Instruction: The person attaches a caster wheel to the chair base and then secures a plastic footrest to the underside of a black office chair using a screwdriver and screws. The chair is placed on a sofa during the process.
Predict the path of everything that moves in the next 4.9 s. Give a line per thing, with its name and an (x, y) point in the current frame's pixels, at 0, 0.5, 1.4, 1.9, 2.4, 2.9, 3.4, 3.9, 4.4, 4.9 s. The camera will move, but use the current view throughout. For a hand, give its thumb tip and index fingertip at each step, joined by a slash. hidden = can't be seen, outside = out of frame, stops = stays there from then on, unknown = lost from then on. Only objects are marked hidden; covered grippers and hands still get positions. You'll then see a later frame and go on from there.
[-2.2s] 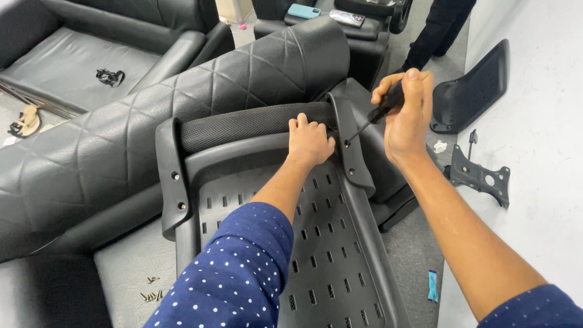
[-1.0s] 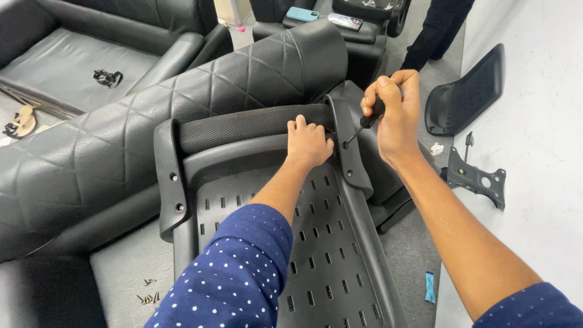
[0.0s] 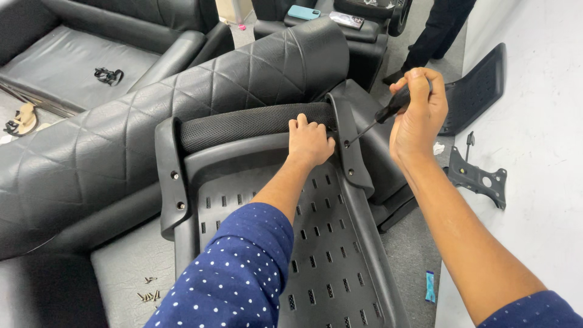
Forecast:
black-handled screwdriver: (386, 112) (372, 111) (373, 115) (376, 115) (378, 111) (378, 112) (375, 111) (376, 113) (383, 115) (377, 115)
right hand: (416, 71)/(413, 73) (402, 78)/(382, 79) (398, 82)/(395, 86) (407, 77)/(399, 82) (420, 72)/(401, 79) (420, 75)/(388, 79) (403, 74)/(391, 79) (397, 75)/(398, 81) (418, 78)/(412, 82) (409, 80)/(395, 76)

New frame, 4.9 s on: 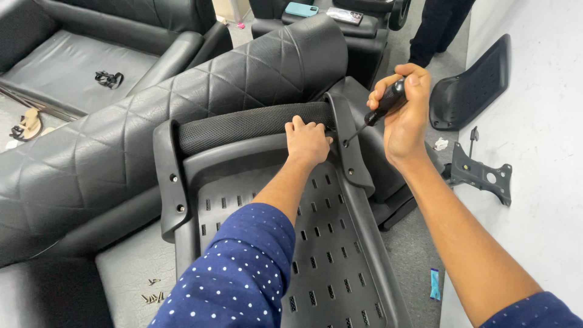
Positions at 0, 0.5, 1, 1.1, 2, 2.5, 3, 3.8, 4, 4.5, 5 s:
black-handled screwdriver: (376, 114) (377, 112) (372, 108) (373, 110) (374, 113) (374, 113) (376, 112) (368, 122) (334, 143) (250, 167) (151, 177)
left hand: (330, 140)/(319, 135) (330, 139)/(320, 134) (331, 139)/(320, 134) (331, 140)/(320, 134) (330, 139)/(318, 135) (329, 140)/(319, 135) (330, 140)/(320, 135) (323, 160)/(316, 135) (296, 159)/(284, 139) (183, 191)/(155, 172) (184, 199)/(164, 179)
right hand: (408, 77)/(395, 72) (403, 79)/(395, 74) (403, 73)/(376, 70) (403, 73)/(383, 72) (407, 78)/(387, 86) (404, 76)/(399, 83) (400, 73)/(404, 78) (382, 90)/(388, 84) (332, 117)/(340, 102) (246, 135)/(246, 121) (138, 134)/(147, 129)

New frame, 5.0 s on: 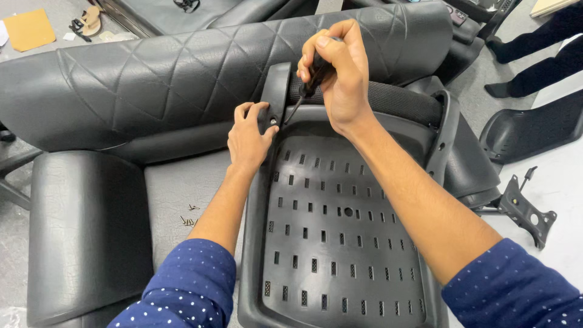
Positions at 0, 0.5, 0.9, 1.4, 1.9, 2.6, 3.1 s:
black-handled screwdriver: (309, 87) (289, 84) (298, 75) (304, 72) (297, 75) (293, 75) (284, 82)
left hand: (275, 129)/(264, 104) (275, 128)/(265, 105) (270, 100)/(266, 90) (274, 103)/(273, 111) (271, 101)/(270, 108) stops
right hand: (324, 40)/(325, 39) (303, 33)/(307, 37) (324, 26)/(304, 24) (334, 12)/(320, 26) (326, 22)/(316, 28) (319, 31)/(304, 39) (294, 48)/(289, 52)

